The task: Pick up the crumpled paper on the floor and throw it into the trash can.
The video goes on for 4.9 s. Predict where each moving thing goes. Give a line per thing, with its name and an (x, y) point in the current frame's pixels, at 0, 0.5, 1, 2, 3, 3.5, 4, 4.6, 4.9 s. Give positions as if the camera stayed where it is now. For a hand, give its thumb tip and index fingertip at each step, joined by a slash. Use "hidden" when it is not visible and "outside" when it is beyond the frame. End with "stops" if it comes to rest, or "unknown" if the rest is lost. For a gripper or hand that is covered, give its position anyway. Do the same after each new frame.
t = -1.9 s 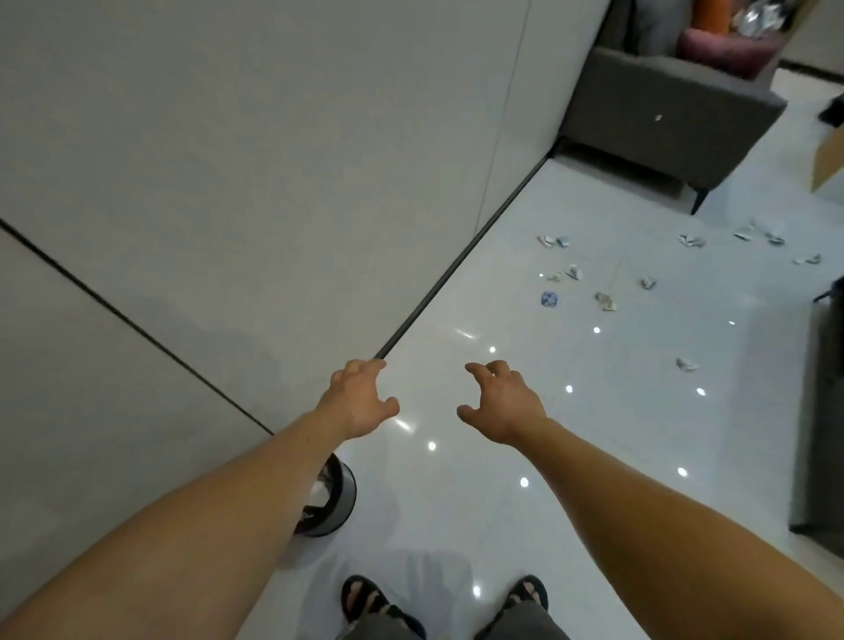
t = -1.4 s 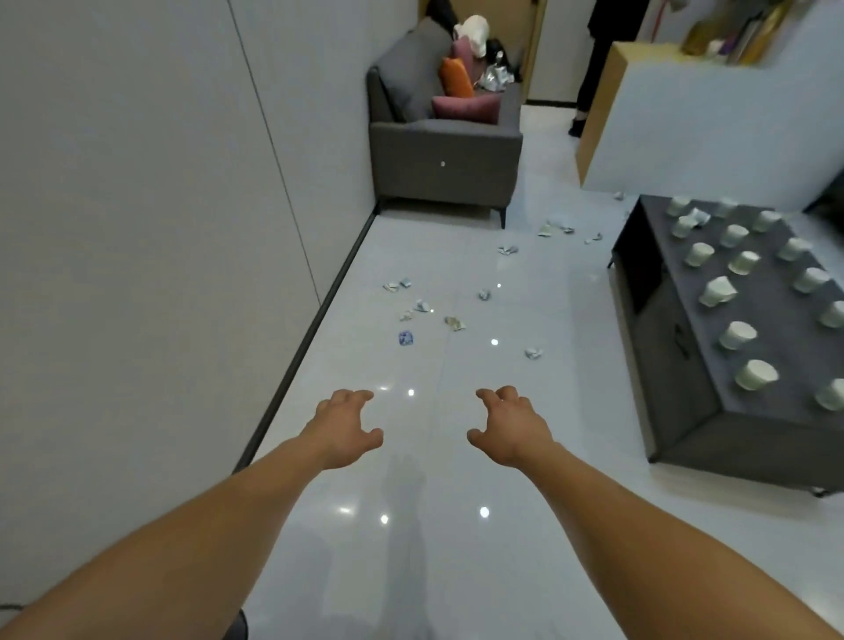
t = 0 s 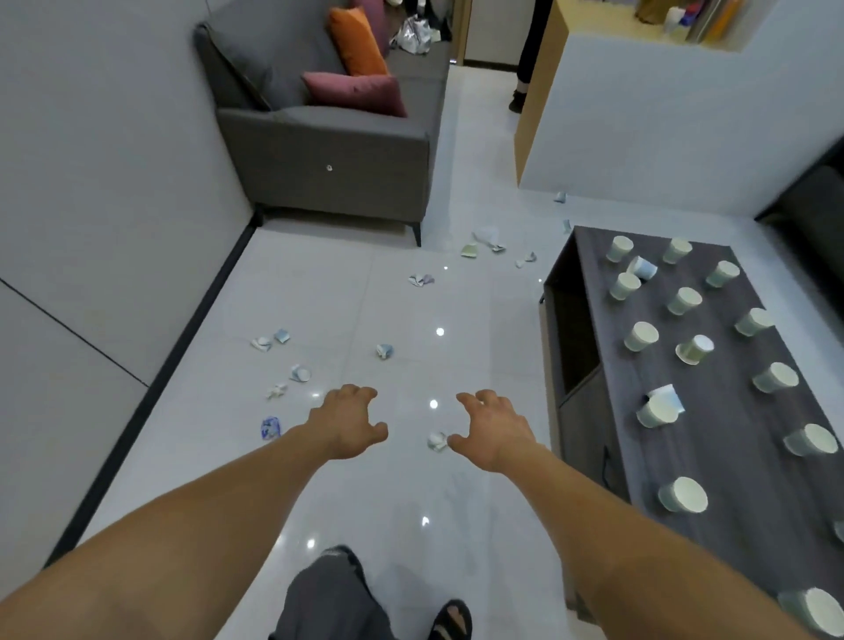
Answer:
crumpled white paper cup: (438, 441) (438, 441) (438, 441) (394, 415) (333, 442) (300, 452) (197, 485) outside outside
crumpled green and white paper: (344, 402) (344, 402) (344, 402) (344, 402) (345, 409) (315, 414) (200, 436) outside outside
left hand: (386, 425)/(372, 389) (389, 358)/(374, 347) (409, 412)/(396, 408) (394, 403)/(391, 408) (330, 438)/(329, 443) (299, 447)/(298, 454) (199, 480)/(200, 492) outside outside
right hand: (449, 434)/(461, 390) (432, 373)/(435, 352) (441, 413)/(436, 398) (393, 420)/(385, 401) (351, 410)/(341, 404) (318, 411)/(312, 414) (201, 431)/(189, 441) outside outside

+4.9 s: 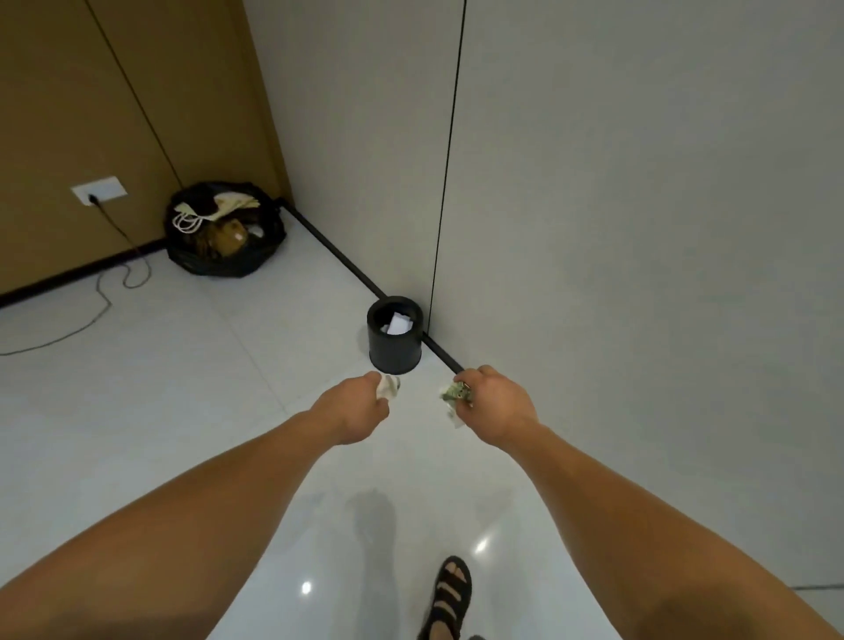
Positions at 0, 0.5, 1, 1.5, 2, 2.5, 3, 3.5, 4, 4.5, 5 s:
crumpled white paper cup: (388, 385) (348, 287) (341, 236) (379, 257) (389, 313) hidden hidden hidden hidden hidden hidden
crumpled green and white paper: (455, 395) (402, 288) (376, 239) (401, 257) (401, 311) (397, 289) hidden hidden hidden hidden hidden
left hand: (382, 395)/(374, 389) (344, 289)/(338, 288) (336, 233)/(333, 235) (375, 250)/(374, 252) (383, 308)/(386, 306) (379, 290)/(385, 282) (386, 233)/(400, 226) (418, 252)/(443, 248) (463, 377)/(508, 378) (586, 500)/(639, 517) outside
right hand: (459, 394)/(456, 376) (404, 284)/(403, 278) (376, 236)/(379, 232) (400, 258)/(407, 258) (402, 313)/(408, 314) (398, 307)/(411, 305) (402, 251)/(424, 254) (425, 291)/(462, 301) (452, 437)/(499, 479) (538, 588)/outside outside

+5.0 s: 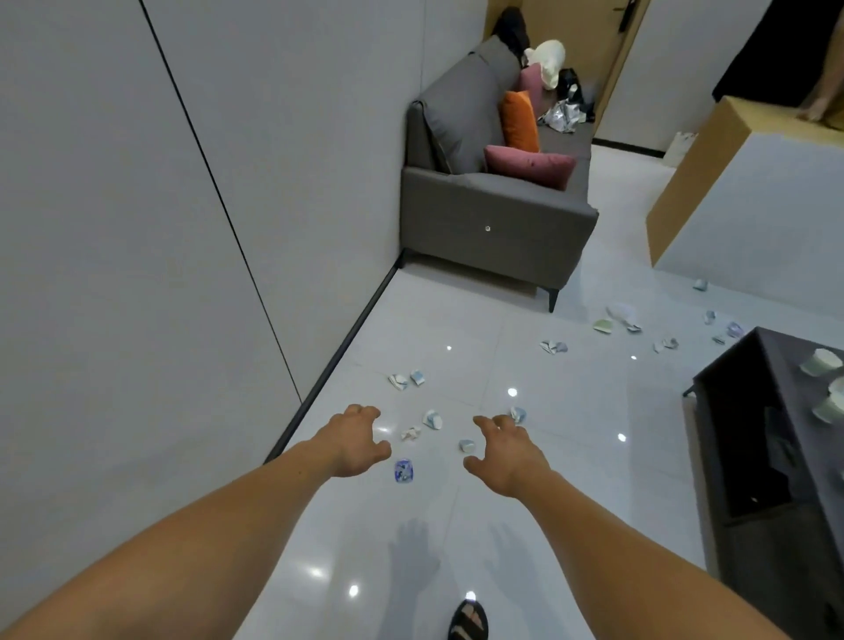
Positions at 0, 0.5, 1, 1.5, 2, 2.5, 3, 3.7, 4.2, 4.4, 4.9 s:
crumpled white tissue: (411, 433) (411, 433) (411, 433) (411, 433) (411, 441) (391, 461) (367, 484) (345, 434) (291, 419) (283, 461) outside
blue patterned wrapper: (404, 470) (404, 470) (404, 470) (404, 470) (404, 470) (404, 470) (400, 476) (369, 426) (320, 384) (299, 401) outside
left hand: (390, 442)/(376, 406) (377, 376)/(359, 359) (373, 401)/(360, 395) (390, 457)/(377, 451) (393, 457)/(382, 448) (389, 450)/(381, 432) (367, 485)/(366, 478) (343, 436)/(342, 427) (292, 426)/(280, 414) (286, 465)/(268, 457) outside
right hand: (465, 455)/(477, 414) (433, 376)/(433, 351) (415, 394)/(411, 379) (412, 438)/(402, 428) (414, 438)/(409, 435) (382, 445)/(378, 440) (407, 482)/(396, 472) (373, 426)/(362, 421) (327, 380)/(306, 380) (307, 395)/(284, 400) outside

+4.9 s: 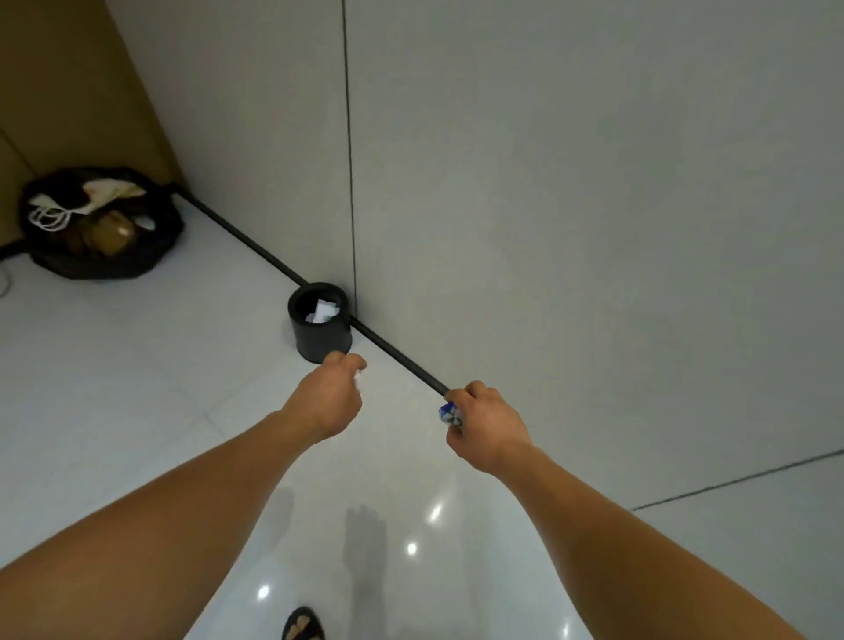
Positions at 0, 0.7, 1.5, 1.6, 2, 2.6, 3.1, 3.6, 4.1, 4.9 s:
crumpled white tissue: (359, 379) (222, 252) (250, 184) (258, 195) (300, 264) hidden hidden hidden hidden hidden
blue patterned wrapper: (450, 414) (293, 276) (288, 217) (293, 226) (318, 286) hidden hidden hidden hidden hidden
left hand: (354, 380)/(362, 361) (226, 271)/(238, 256) (260, 212)/(270, 201) (267, 222)/(276, 214) (300, 287)/(309, 281) (302, 292)/(311, 282) (294, 243)/(310, 233) (321, 240)/(354, 229) (348, 390)/(404, 383) outside
right hand: (452, 420)/(447, 391) (297, 284)/(297, 268) (288, 229)/(297, 223) (293, 237)/(300, 233) (318, 292)/(325, 288) (318, 303)/(329, 294) (309, 267)/(331, 263) (322, 273)/(361, 277) (325, 452)/(381, 487) outside

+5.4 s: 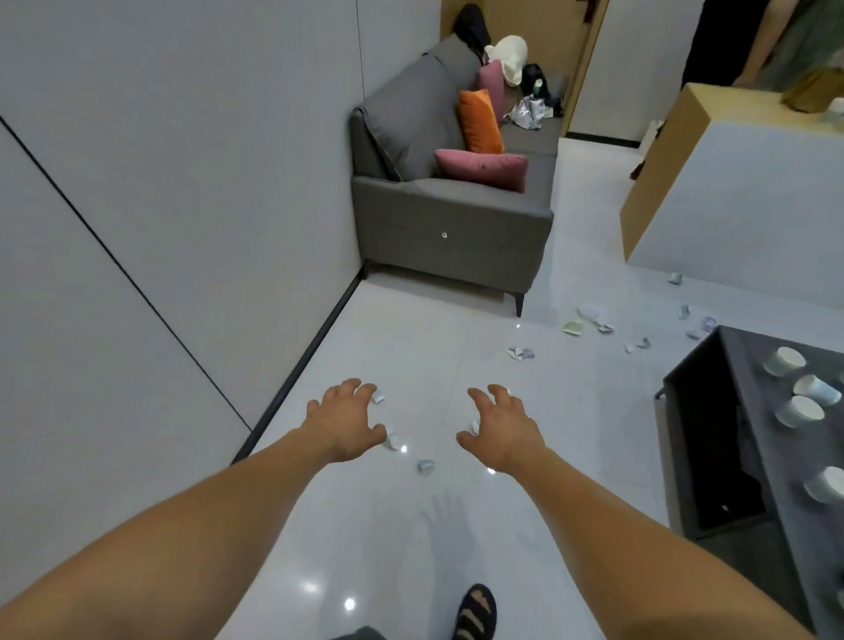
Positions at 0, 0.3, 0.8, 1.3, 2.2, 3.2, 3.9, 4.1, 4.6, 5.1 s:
small crumpled blue paper cup: (426, 466) (426, 466) (426, 466) (426, 466) (397, 450) (330, 453) (286, 468) (235, 560) outside hidden
crushed blue and white paper cup: (393, 442) (393, 442) (393, 442) (393, 442) (393, 442) (360, 426) (305, 400) (256, 461) outside hidden
left hand: (383, 425)/(372, 383) (398, 384)/(381, 353) (409, 353)/(397, 339) (411, 441)/(399, 436) (398, 443)/(394, 439) (332, 449)/(323, 445) (294, 465)/(267, 463) (247, 559)/(207, 564) outside unknown
right hand: (459, 431)/(472, 387) (464, 385)/(470, 348) (453, 361)/(455, 339) (438, 445)/(430, 427) (398, 458)/(394, 438) (363, 432)/(349, 415) (319, 406)/(277, 390) (280, 468)/(223, 455) outside unknown

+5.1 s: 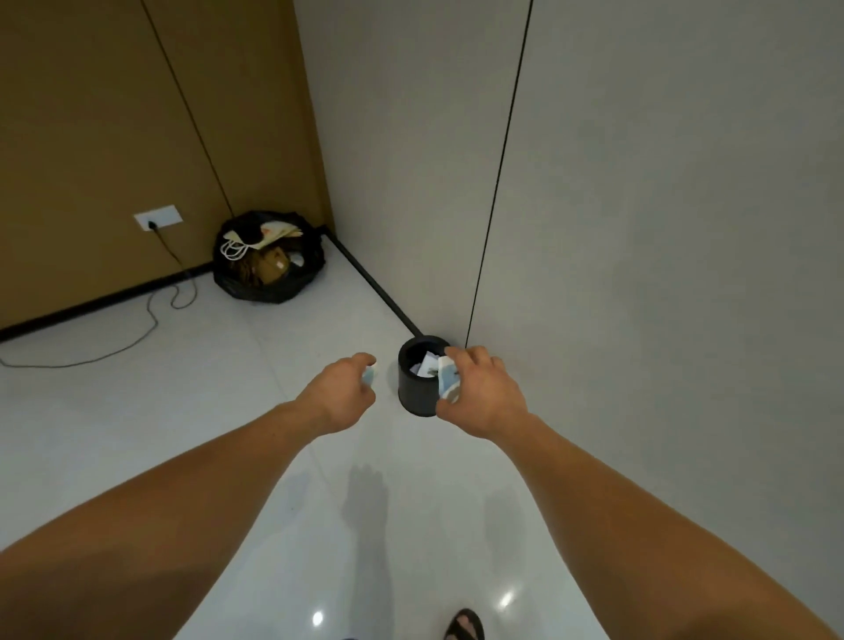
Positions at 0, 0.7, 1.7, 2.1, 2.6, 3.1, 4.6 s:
small crumpled blue paper cup: (367, 376) (378, 278) (424, 352) hidden hidden hidden hidden
crushed blue and white paper cup: (448, 377) (414, 281) (434, 354) hidden hidden hidden hidden
left hand: (367, 385)/(372, 354) (373, 278)/(380, 264) (421, 346)/(429, 341) (415, 352)/(424, 344) (418, 288)/(433, 277) (443, 345)/(477, 336) unknown
right hand: (439, 400)/(450, 344) (404, 295)/(420, 266) (426, 357)/(440, 346) (428, 361)/(439, 349) (427, 303)/(453, 297) (443, 386)/(487, 396) unknown

